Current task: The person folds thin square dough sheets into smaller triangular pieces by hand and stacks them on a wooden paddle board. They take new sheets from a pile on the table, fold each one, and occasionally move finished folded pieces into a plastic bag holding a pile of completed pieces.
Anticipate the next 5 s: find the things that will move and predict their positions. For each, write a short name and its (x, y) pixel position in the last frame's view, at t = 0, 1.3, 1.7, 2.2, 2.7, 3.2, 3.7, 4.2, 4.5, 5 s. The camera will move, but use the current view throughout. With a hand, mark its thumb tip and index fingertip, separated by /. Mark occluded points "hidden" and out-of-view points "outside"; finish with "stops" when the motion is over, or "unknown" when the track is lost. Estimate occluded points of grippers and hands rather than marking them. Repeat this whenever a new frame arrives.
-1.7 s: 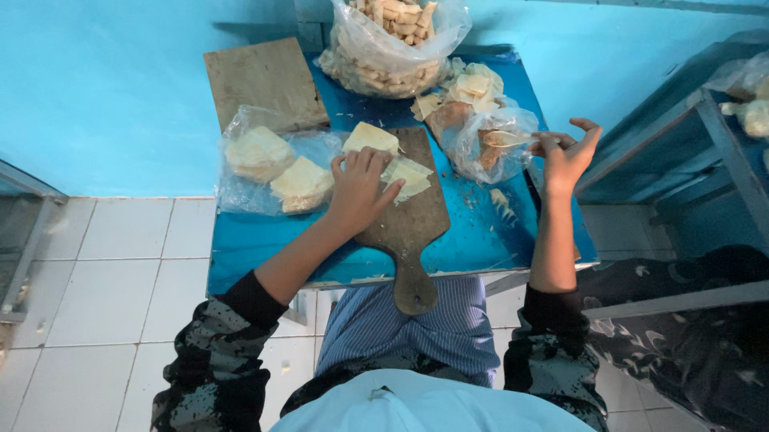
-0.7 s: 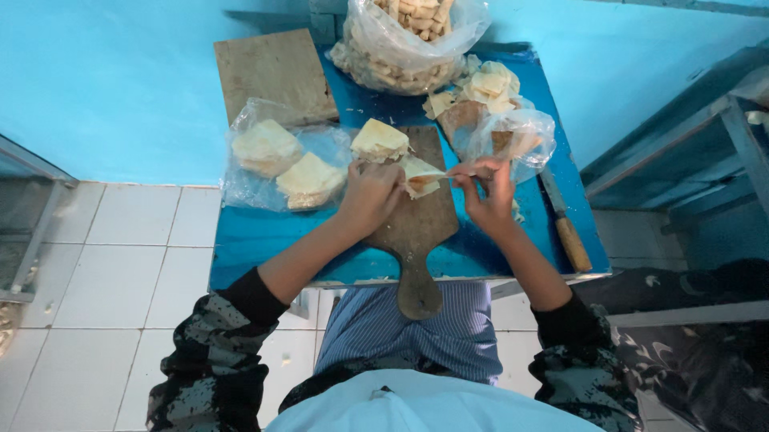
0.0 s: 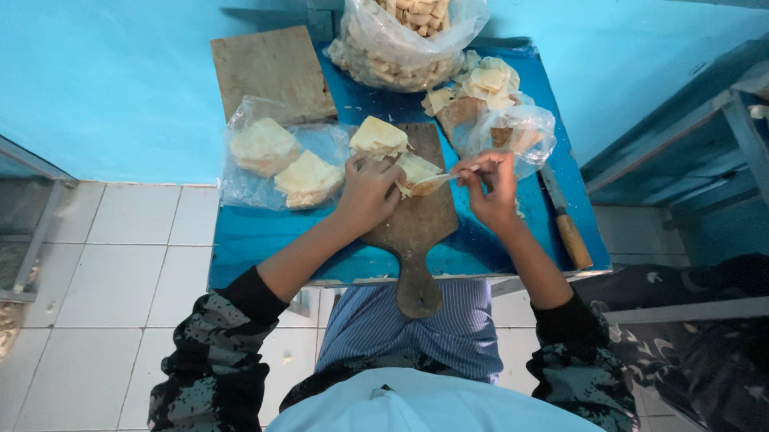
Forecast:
small pale plastic spoon: (434, 179) hidden (506, 154) stops
left hand: (395, 191)/(399, 183) (407, 192)/(411, 190) (412, 194)/(412, 188) (414, 187)/(418, 173) (414, 192)/(413, 186) (413, 191)/(409, 185) (412, 193)/(412, 183) (409, 183)/(413, 179) stops
right hand: (465, 170)/(480, 161) (479, 158)/(486, 141) (437, 180)/(440, 153) (430, 186)/(434, 161) (434, 194)/(435, 162) (433, 193)/(431, 167) (429, 187)/(431, 162) (431, 184)/(423, 154) (424, 180)/(424, 144) (420, 186)/(418, 157)

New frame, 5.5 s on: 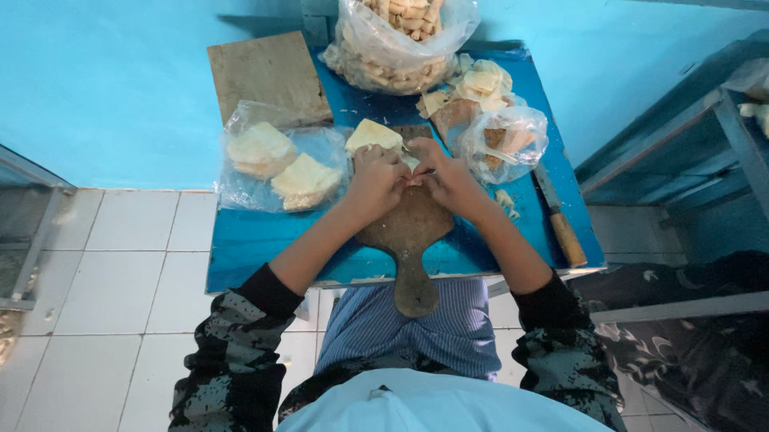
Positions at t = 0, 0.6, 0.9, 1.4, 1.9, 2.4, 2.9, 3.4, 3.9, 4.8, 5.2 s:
small pale plastic spoon: (499, 155) (499, 155) (499, 155) (499, 155) (499, 155) (499, 155) (499, 155) (499, 155) (501, 149) (503, 142) (508, 130)
thin dough sheet: (411, 166) (409, 163) (411, 165) (411, 163) (411, 161) (406, 160) (408, 147) (411, 149) (519, 150) hidden hidden
left hand: (403, 184)/(406, 180) (398, 180)/(404, 178) (399, 178)/(404, 175) (403, 179)/(403, 176) (400, 172)/(404, 168) (400, 163)/(401, 154) (404, 156)/(400, 130) (413, 159)/(409, 131) (403, 147)/(398, 119) (406, 152)/(400, 128) (408, 153)/(401, 130)
right hand: (424, 179)/(415, 143) (419, 182)/(414, 148) (417, 183)/(411, 153) (422, 178)/(414, 148) (420, 171)/(413, 146) (419, 175)/(407, 147) (419, 155)/(445, 112) (424, 159)/(436, 116) (514, 148)/(561, 161) (508, 139)/(512, 131) (503, 133)/(523, 122)

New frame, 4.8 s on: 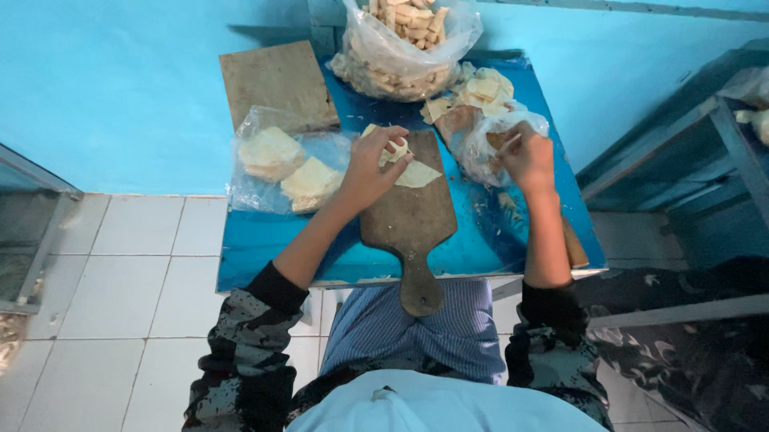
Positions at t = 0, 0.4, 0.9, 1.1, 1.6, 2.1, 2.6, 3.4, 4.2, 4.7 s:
small pale plastic spoon: (505, 148) (510, 136) (499, 148) (505, 148) (503, 148) (429, 165) (424, 164) (424, 165) hidden hidden
left hand: (410, 157)/(405, 133) (412, 158)/(406, 135) (412, 162)/(408, 154) (406, 167)/(399, 156) (394, 183)/(392, 166) (397, 173)/(391, 160) (394, 180)/(392, 162) (396, 183)/(383, 168) (391, 178)/(386, 168) (409, 180)/(407, 175)
right hand: (509, 144)/(513, 136) (504, 138)/(524, 128) (510, 142)/(533, 125) (536, 137)/(561, 123) (543, 138)/(566, 123) (463, 160)/(480, 143) (464, 162)/(480, 149) (469, 163)/(481, 156) (444, 171)/(450, 152) (427, 176)/(437, 147)

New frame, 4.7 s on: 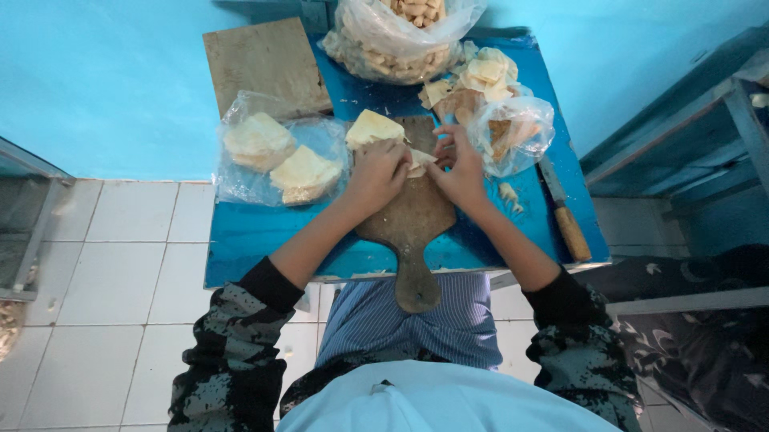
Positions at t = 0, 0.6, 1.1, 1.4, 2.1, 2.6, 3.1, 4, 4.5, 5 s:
thin dough sheet: (419, 162) (416, 162) (416, 160) (415, 156) (413, 159) (409, 156) (408, 151) (402, 140) (399, 134) (410, 132)
left hand: (407, 167)/(405, 162) (408, 168)/(408, 163) (411, 174)/(408, 166) (411, 168)/(411, 159) (403, 159)/(405, 156) (399, 166)/(403, 164) (397, 158)/(402, 156) (396, 153)/(397, 144) (390, 134)/(394, 121) (412, 139)/(399, 104)
right hand: (425, 163)/(437, 132) (427, 173)/(426, 152) (426, 164)/(427, 139) (425, 171)/(421, 148) (423, 158)/(416, 122) (417, 165)/(414, 137) (419, 156)/(417, 131) (416, 154)/(409, 133) (410, 144)/(410, 123) (419, 134)/(433, 101)

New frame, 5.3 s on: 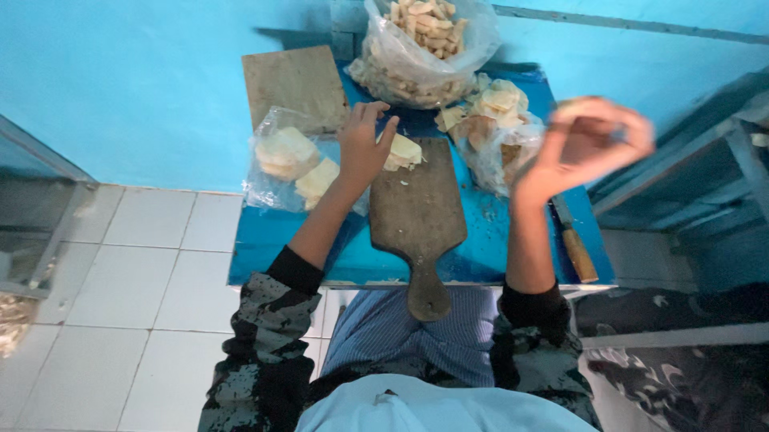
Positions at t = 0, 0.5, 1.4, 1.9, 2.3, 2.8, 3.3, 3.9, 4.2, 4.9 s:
stack of square dough sheets: (401, 152) (383, 151) (398, 149) (349, 144) (323, 163) (312, 167) stops
thin dough sheet: hidden hidden (421, 118) (441, 113) (431, 128) (414, 124) (427, 136) (413, 144) (420, 160) (421, 171)
thin dough sheet: hidden hidden hidden hidden hidden hidden (398, 141) (381, 163) (392, 175) (384, 167)
left hand: (395, 123)/(386, 110) (373, 123)/(367, 129) (398, 152)/(381, 145) (343, 142)/(334, 136) (338, 145)/(323, 130) (414, 123)/(412, 128) (390, 122)/(395, 125) (400, 125)/(406, 136) (407, 157)/(407, 147) (407, 124)/(390, 136)
right hand: (544, 109)/(590, 107) (393, 164)/(386, 133) (437, 114)/(457, 87) (460, 111)/(478, 87) (442, 124)/(457, 96) (420, 144)/(433, 112) (440, 126)/(453, 101) (416, 148)/(426, 110) (422, 156)/(431, 121) (414, 151)/(425, 120)

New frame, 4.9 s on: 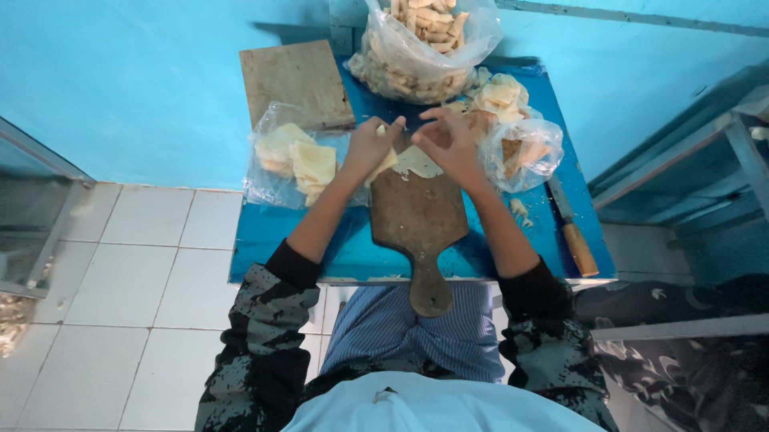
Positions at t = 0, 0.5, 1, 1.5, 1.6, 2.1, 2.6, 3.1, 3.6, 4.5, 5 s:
thin dough sheet: hidden (417, 135) (422, 127) (453, 115) (445, 119) (415, 134) (416, 158) (414, 165) stops
thin dough sheet: (383, 163) (411, 140) (408, 130) (386, 141) (394, 162) (395, 161) (386, 172) (385, 187) (385, 191) (384, 190) (380, 133)
left hand: (407, 119)/(389, 131) (413, 134)/(417, 133) (401, 124)/(398, 128) (379, 104)/(405, 126) (394, 110)/(419, 141) (412, 128)/(416, 142) (406, 154)/(397, 155) (404, 166)/(391, 171) (402, 173)/(387, 178) (402, 177)/(385, 171) (383, 109)/(381, 120)
right hand: (414, 146)/(425, 115) (423, 134)/(445, 103) (431, 131)/(446, 103) (458, 115)/(469, 101) (439, 129)/(439, 119) (420, 144)/(431, 113) (433, 150)/(438, 129) (428, 167)/(426, 149) (427, 167)/(431, 144) (435, 166)/(434, 145) (418, 158)/(415, 141)

